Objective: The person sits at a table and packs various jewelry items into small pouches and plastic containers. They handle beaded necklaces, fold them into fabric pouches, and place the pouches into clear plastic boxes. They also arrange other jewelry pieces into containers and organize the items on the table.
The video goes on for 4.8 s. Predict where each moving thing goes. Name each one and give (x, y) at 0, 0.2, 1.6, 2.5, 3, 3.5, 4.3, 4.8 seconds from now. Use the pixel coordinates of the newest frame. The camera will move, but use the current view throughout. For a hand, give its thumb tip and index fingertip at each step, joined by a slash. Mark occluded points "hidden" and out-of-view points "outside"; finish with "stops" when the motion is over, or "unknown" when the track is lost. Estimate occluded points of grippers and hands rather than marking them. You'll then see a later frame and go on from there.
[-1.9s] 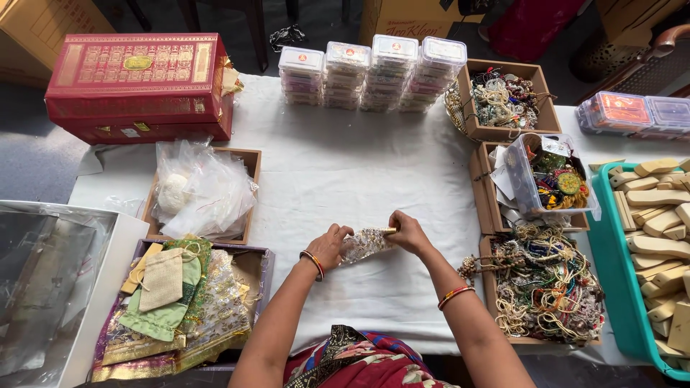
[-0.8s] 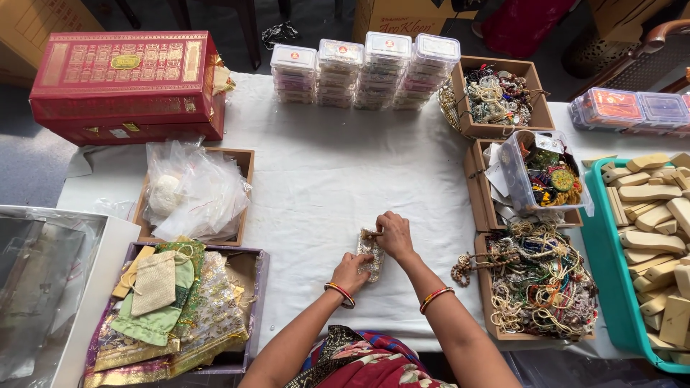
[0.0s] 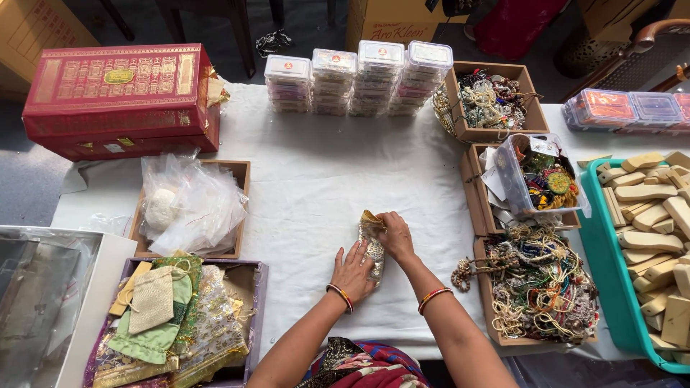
silver and gold fabric pouch: (372, 246) (373, 240) (371, 262) (368, 261) (374, 258) (374, 253) (367, 253) (373, 262)
left hand: (370, 278)/(370, 263) (378, 276)/(371, 255) (366, 268)/(363, 254) (361, 254)/(362, 233) (373, 257)/(368, 248) (373, 262)/(371, 243) (375, 284)/(371, 265) (372, 261)/(359, 245)
right hand: (374, 232)/(379, 213) (374, 222)/(386, 212) (373, 244)/(379, 236) (377, 242)/(379, 237) (384, 232)/(383, 229) (376, 239)/(380, 226) (375, 260)/(372, 255) (375, 285)/(369, 275)

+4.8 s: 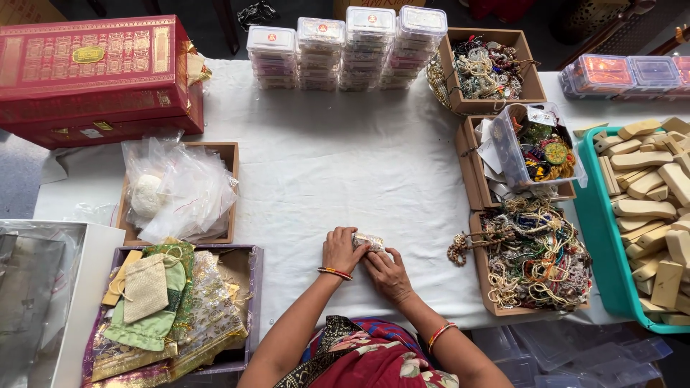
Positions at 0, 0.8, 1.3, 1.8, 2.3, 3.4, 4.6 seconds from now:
silver and gold fabric pouch: (369, 244) (367, 249) (372, 240) (390, 243) (386, 243) (397, 234) (374, 221)
left hand: (368, 242)/(354, 227) (367, 242)/(365, 233) (366, 238)/(358, 232) (379, 244)/(374, 224) (380, 237)/(372, 230) outside (346, 237)/(330, 216)
right hand: (371, 266)/(365, 256) (375, 244)/(371, 234) (387, 241)/(394, 227) (396, 232)/(388, 236) (397, 228)/(389, 225) (400, 232)/(397, 231) (382, 219)/(371, 230)

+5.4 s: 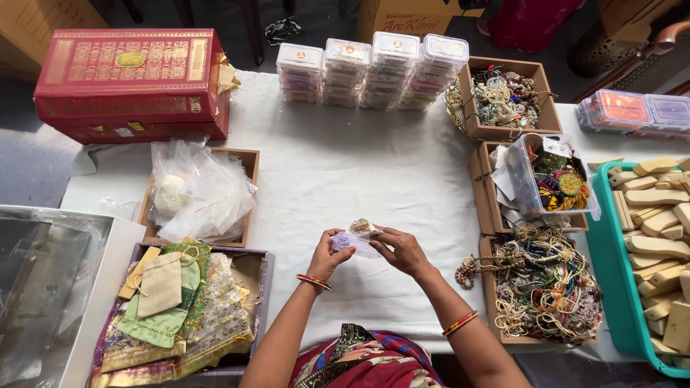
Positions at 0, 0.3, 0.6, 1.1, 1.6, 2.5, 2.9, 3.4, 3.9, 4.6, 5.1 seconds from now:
silver and gold fabric pouch: (363, 228) (367, 228) (396, 201) (352, 249) (352, 252) (353, 257) (351, 255) hidden hidden hidden hidden
small clear plastic box: (356, 245) (362, 251) (360, 255) (353, 240) (350, 249) (352, 256) (351, 258) (354, 262) (353, 265) (344, 144) (344, 36)
left hand: (354, 248)/(344, 232) (356, 250)/(347, 231) (351, 273)/(350, 243) (336, 235)/(335, 236) (352, 274)/(348, 258) (347, 268)/(341, 257) (355, 278)/(351, 264) (352, 293)/(353, 270) (353, 297)/(352, 268) (338, 267)/(334, 249) unknown
right hand: (372, 244)/(372, 239) (377, 241)/(376, 237) (395, 216)/(397, 212) (364, 251)/(365, 241) (357, 258)/(348, 254) (355, 262)/(369, 249) (361, 273)/(361, 261) (367, 281)/(365, 269) (363, 285)/(364, 258) (346, 165)/(348, 139) (340, 58)/(343, 30)

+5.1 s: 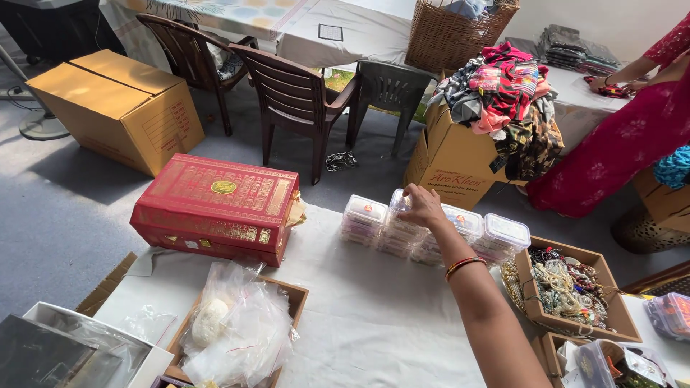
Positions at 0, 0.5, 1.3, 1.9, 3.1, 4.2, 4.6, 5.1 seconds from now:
pale pink beaded necklace: hidden hidden hidden outside outside (410, 369) (410, 385) (412, 386)
right hand: (397, 218)/(405, 194) (389, 383)/(393, 368) outside outside outside outside/(420, 367) outside outside/(386, 372)

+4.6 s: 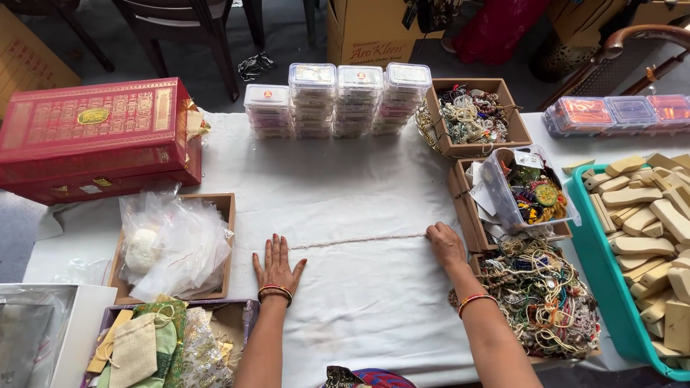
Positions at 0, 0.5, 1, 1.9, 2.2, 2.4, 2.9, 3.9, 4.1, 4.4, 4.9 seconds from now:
pale pink beaded necklace: (358, 240) (358, 239) (359, 238) (359, 238) (357, 237) (355, 237) (364, 238) (365, 241) (372, 244) (377, 241) (365, 258)
left hand: (306, 257)/(281, 232) (306, 262)/(284, 237) (306, 258)/(281, 234) (303, 257)/(279, 236) (297, 255)/(280, 235) (293, 255)/(280, 238) (298, 256)/(285, 236) (296, 248)/(289, 245) (322, 254)/(322, 252) (333, 259)/(339, 261) (342, 251)/(351, 254)
right hand: (427, 233)/(429, 232) (331, 264)/(334, 236) (382, 244)/(397, 219) (500, 257)/(510, 256) (419, 243)/(421, 229) (423, 239)/(423, 232) (317, 254)/(324, 226) (342, 254)/(340, 236) (331, 263)/(325, 245) (339, 252)/(339, 247) (351, 249)/(349, 261)

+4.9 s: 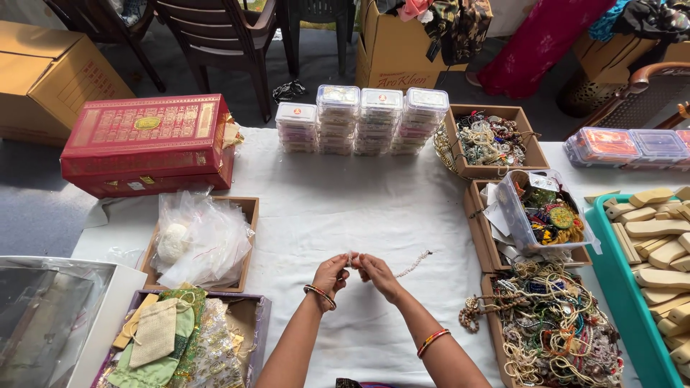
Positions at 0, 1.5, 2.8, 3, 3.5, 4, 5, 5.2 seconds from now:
pale pink beaded necklace: (372, 267) (356, 274) (349, 257) (354, 273) (350, 261) (354, 268) (364, 263) (375, 271)
left hand: (349, 259)/(359, 262) (347, 256)/(349, 263) (341, 241)/(348, 250) (347, 258)/(348, 264) (348, 249)/(356, 254) (348, 257)/(357, 267) (361, 276)/(358, 268) (294, 242)/(286, 236)
right hand: (358, 256)/(356, 269) (361, 262)/(362, 267) (362, 268)/(360, 270) (359, 272)/(360, 268) (355, 269)/(355, 267) (357, 264)/(352, 245) (375, 252)/(359, 252) (383, 255)/(371, 257)

